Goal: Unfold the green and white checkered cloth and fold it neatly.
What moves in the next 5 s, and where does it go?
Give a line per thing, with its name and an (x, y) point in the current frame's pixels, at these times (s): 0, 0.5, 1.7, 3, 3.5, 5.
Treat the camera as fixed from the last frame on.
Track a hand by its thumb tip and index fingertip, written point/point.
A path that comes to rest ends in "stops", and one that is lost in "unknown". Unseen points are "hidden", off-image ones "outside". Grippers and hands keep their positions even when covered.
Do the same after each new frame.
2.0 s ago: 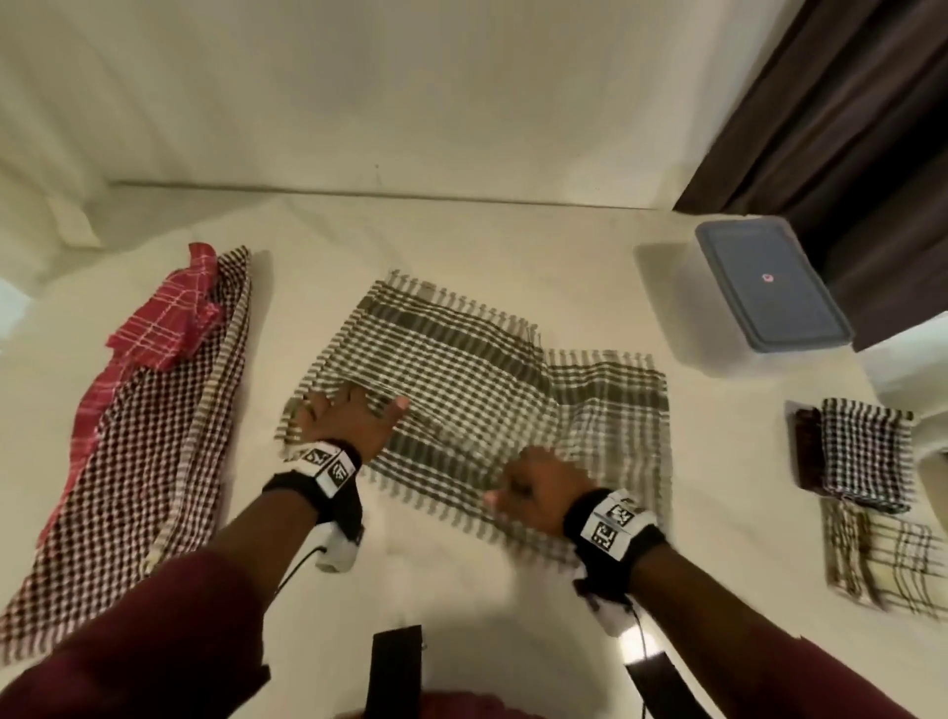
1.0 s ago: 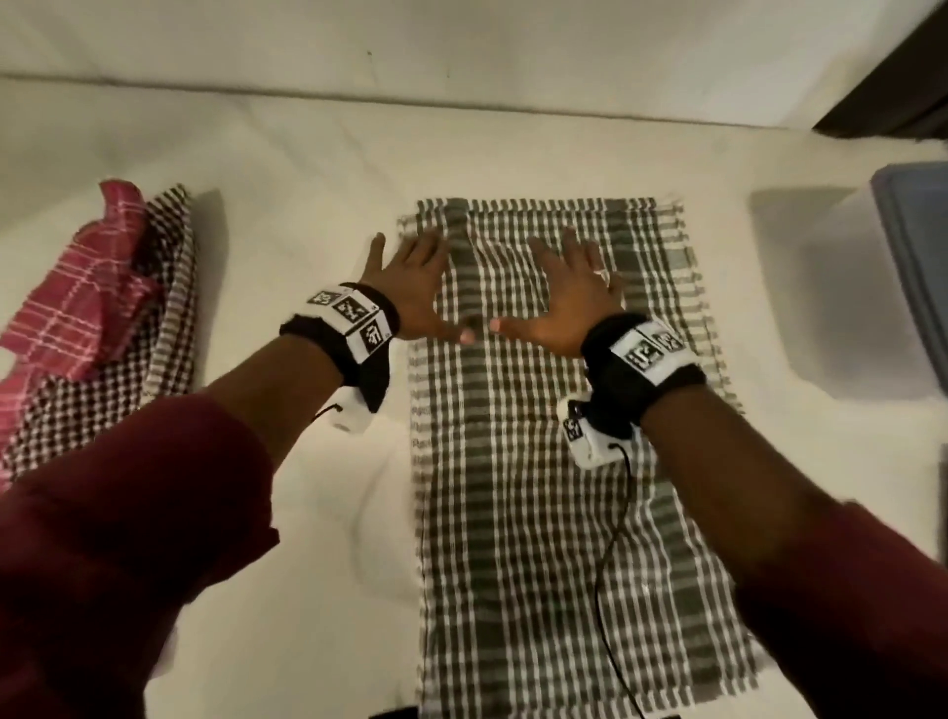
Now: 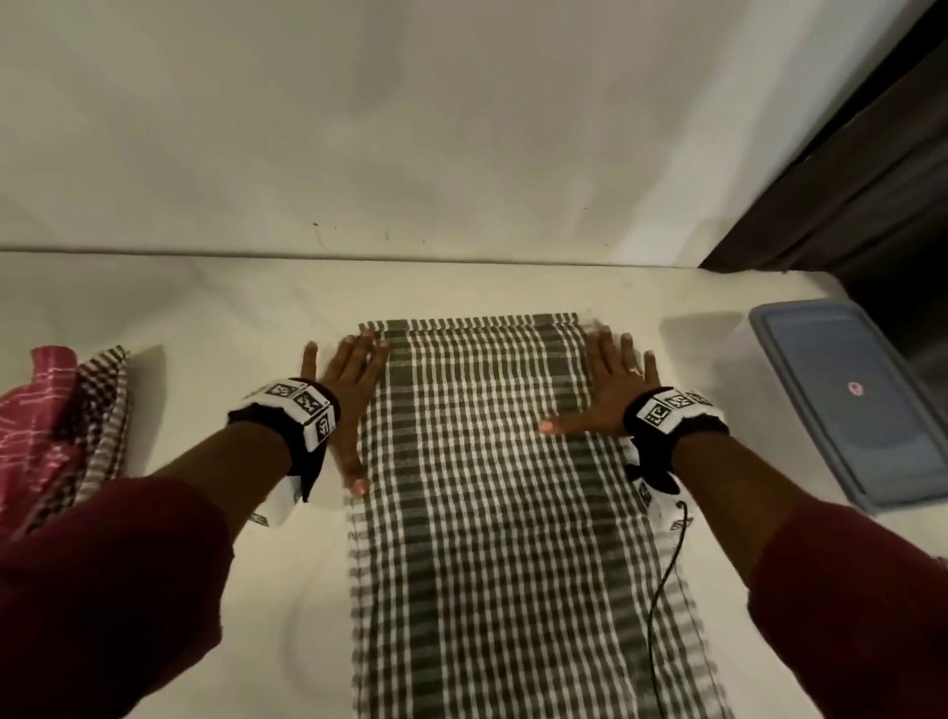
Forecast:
green and white checkered cloth: (504, 511) (503, 546) (474, 607) outside outside (478, 660)
left hand: (377, 490)/(382, 339) (397, 695)/(395, 491) outside outside outside outside/(338, 670)
right hand: (540, 431)/(586, 329) (389, 704)/(411, 498) outside outside outside outside/(422, 673)

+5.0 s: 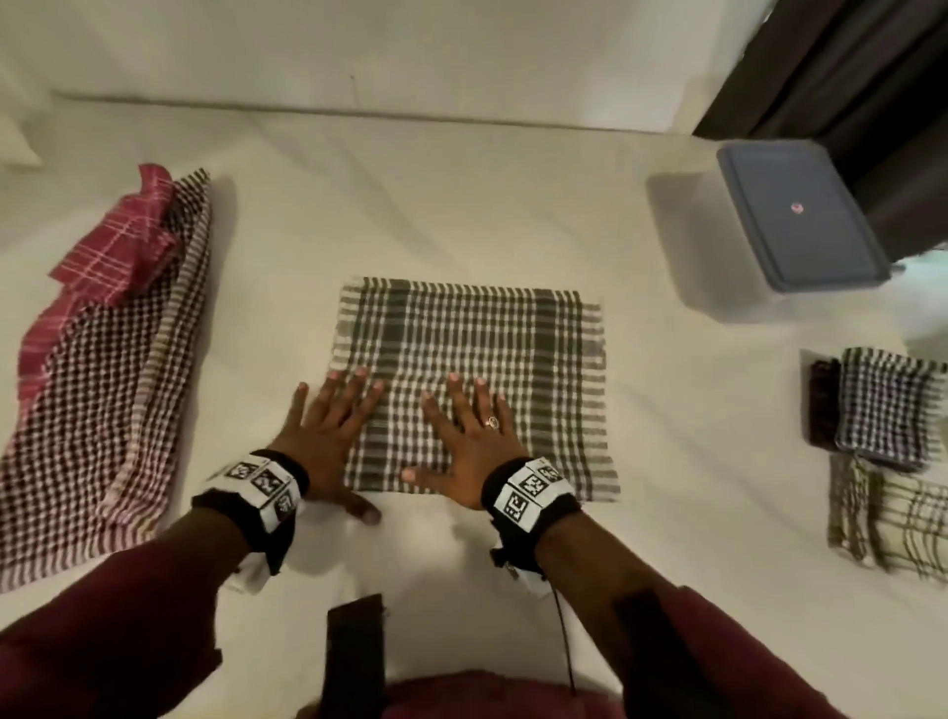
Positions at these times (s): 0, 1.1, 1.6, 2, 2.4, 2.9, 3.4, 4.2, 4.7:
green and white checkered cloth: (471, 383) (439, 400) (433, 348) (430, 333) (441, 335) (464, 434) (469, 437) (414, 439) (414, 441)
left hand: (383, 522)/(372, 382) (336, 499)/(339, 491) (315, 300)/(333, 306) (328, 281)/(345, 282) (392, 356)/(386, 302) (424, 460)/(414, 398) (434, 477)/(414, 403) (449, 460)/(437, 435) (380, 450)/(326, 409)
right hand: (408, 472)/(431, 393) (556, 477)/(540, 475) (543, 295)/(518, 298) (520, 278)/(505, 272) (398, 362)/(408, 300) (419, 471)/(441, 397) (536, 453)/(595, 389) (463, 441)/(496, 359) (417, 458)/(452, 404)

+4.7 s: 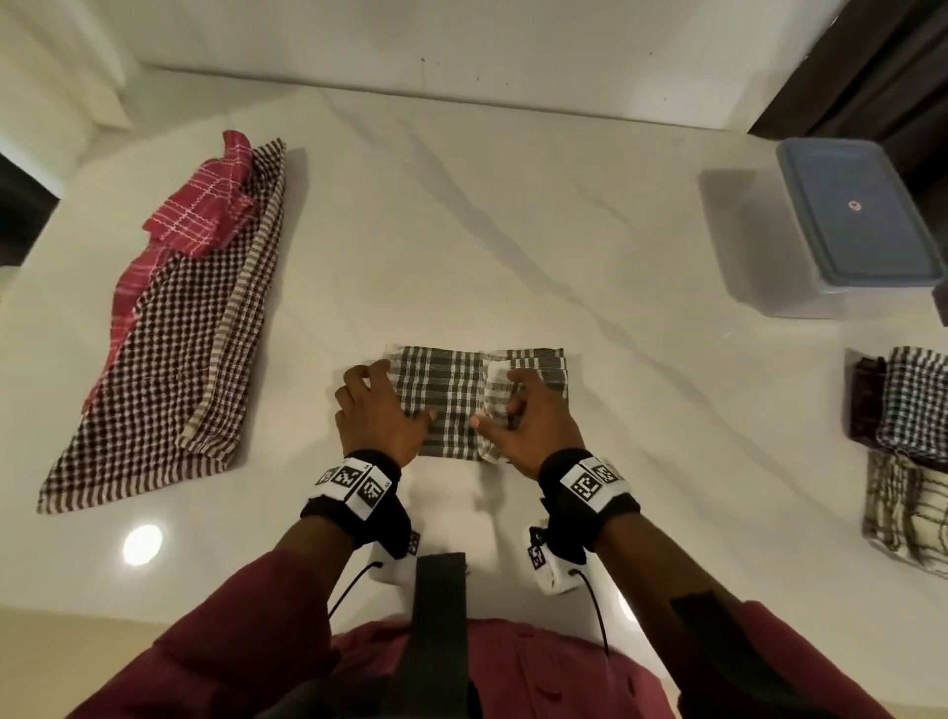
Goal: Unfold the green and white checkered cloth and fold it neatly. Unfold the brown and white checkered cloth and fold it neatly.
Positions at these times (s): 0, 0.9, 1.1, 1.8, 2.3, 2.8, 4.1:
green and white checkered cloth: (467, 403) (515, 396) (535, 392) (532, 401) (535, 414) (658, 467) (845, 496)
left hand: (434, 409)/(386, 368) (509, 384)/(485, 330) (554, 384)/(534, 329) (553, 416)/(536, 361) (574, 448)/(534, 375) (667, 479)/(624, 429) (728, 501)/(715, 473)
right hand: (472, 417)/(505, 372) (505, 427)/(503, 387) (543, 379)/(524, 377) (540, 389)/(545, 370) (548, 417)/(583, 418) (679, 459)/(705, 451) (764, 531)/(760, 501)

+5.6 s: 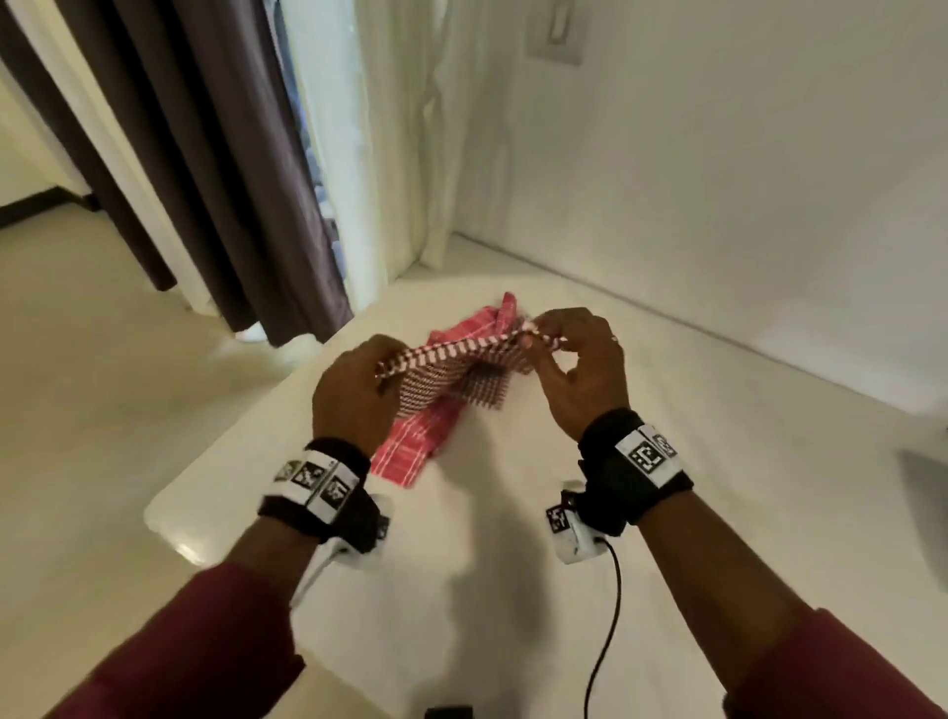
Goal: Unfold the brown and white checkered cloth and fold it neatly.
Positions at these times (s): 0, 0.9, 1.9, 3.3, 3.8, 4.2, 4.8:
brown and white checkered cloth: (456, 374) (881, 373) (708, 508) (685, 552) (701, 546) stops
left hand: (399, 379)/(408, 357) (890, 90)/(874, 94) (646, 605)/(636, 551) (644, 474)/(651, 389) (667, 513)/(673, 420) (636, 567)/(652, 457) (607, 706)/(630, 566)
right hand: (529, 340)/(537, 339) outside (741, 617)/(752, 611) (673, 482)/(690, 405) (680, 549)/(701, 452) (657, 588)/(684, 485) (608, 704)/(640, 558)

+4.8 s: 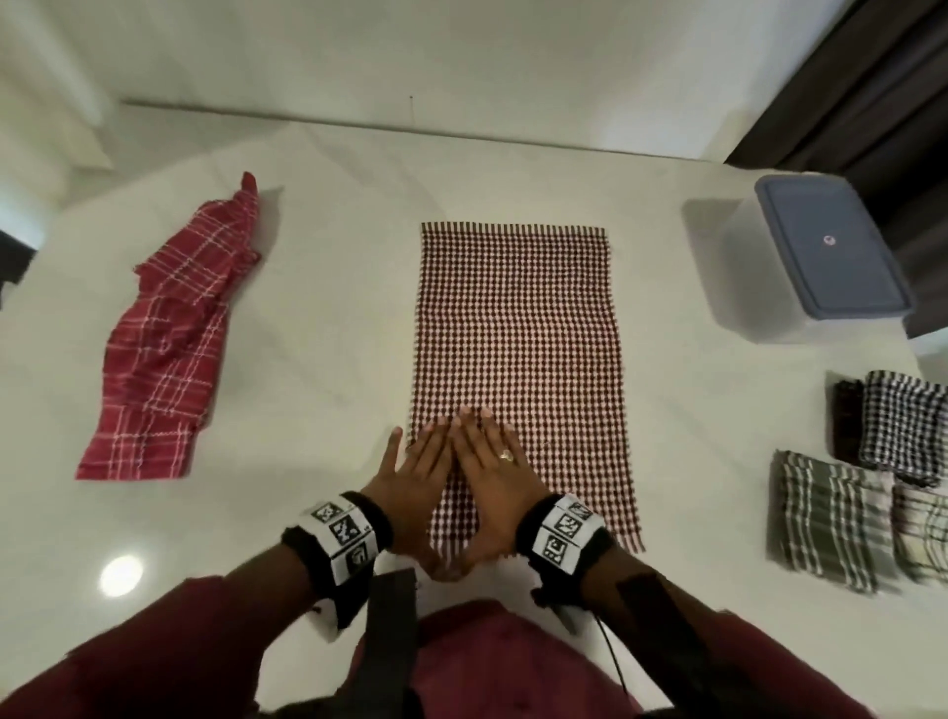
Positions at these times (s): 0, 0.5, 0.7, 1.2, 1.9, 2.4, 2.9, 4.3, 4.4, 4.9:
brown and white checkered cloth: (518, 378) (510, 376) (502, 379) (520, 418) (543, 527) (541, 477) (527, 412) (511, 405) (512, 405) (512, 389)
left hand: (450, 572)/(449, 435) (451, 592)/(440, 434) (449, 594)/(440, 432) (503, 701)/(485, 541) (455, 696)/(451, 681) (430, 463)/(434, 460) (430, 334)/(417, 362) (469, 496)/(448, 375) (470, 515)/(461, 439) (431, 436)/(439, 430)
right hand: (445, 574)/(455, 424) (465, 532)/(515, 442) (529, 528)/(599, 463) (546, 579)/(615, 497) (640, 687)/(646, 684) (655, 472)/(655, 475) (624, 342)/(630, 354) (564, 483)/(581, 407) (559, 498)/(570, 449) (595, 436)/(577, 421)

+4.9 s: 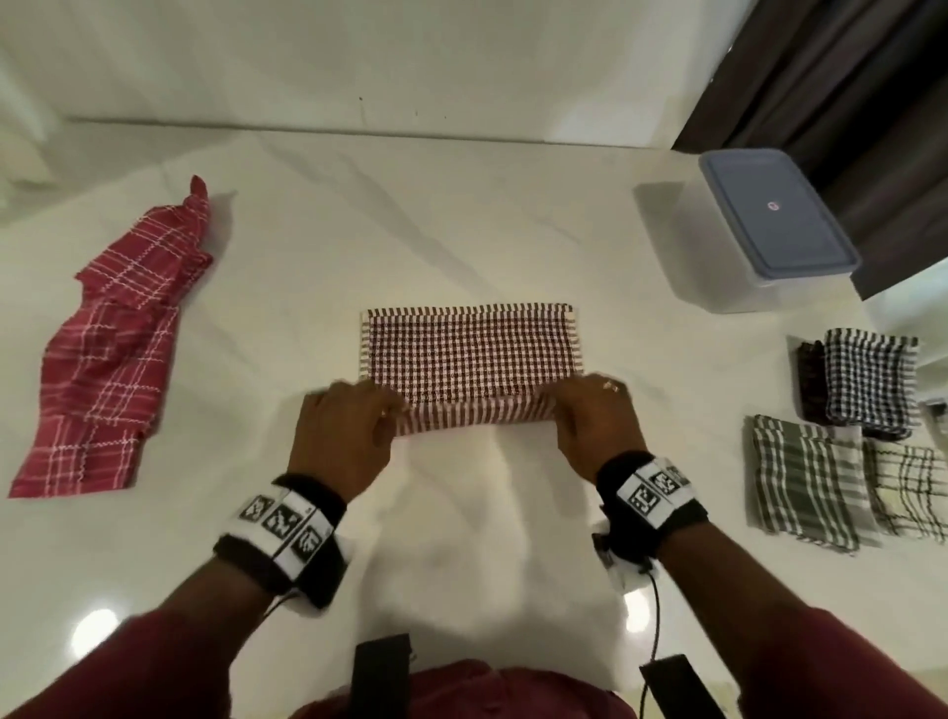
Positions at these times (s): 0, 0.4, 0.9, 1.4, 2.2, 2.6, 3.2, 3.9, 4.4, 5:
brown and white checkered cloth: (471, 368) (466, 335) (462, 334) (475, 334) (466, 413) (469, 413) (437, 412) (434, 412) (432, 421) (447, 422)
left hand: (390, 421)/(397, 415) (393, 282)/(409, 286) (402, 290)/(402, 271) (434, 346)/(432, 311) (451, 453)/(422, 384) (461, 452)/(456, 414) (455, 473)/(453, 432) (426, 443)/(418, 419) (412, 445)/(354, 399) (428, 432)/(378, 379)
right hand: (559, 409)/(541, 397) (544, 295)/(526, 288) (515, 289)/(510, 272) (442, 360)/(464, 303) (538, 428)/(575, 383) (552, 412)/(571, 380) (457, 436)/(456, 380) (439, 429)/(453, 387) (455, 441)/(460, 385) (453, 451)/(459, 393)

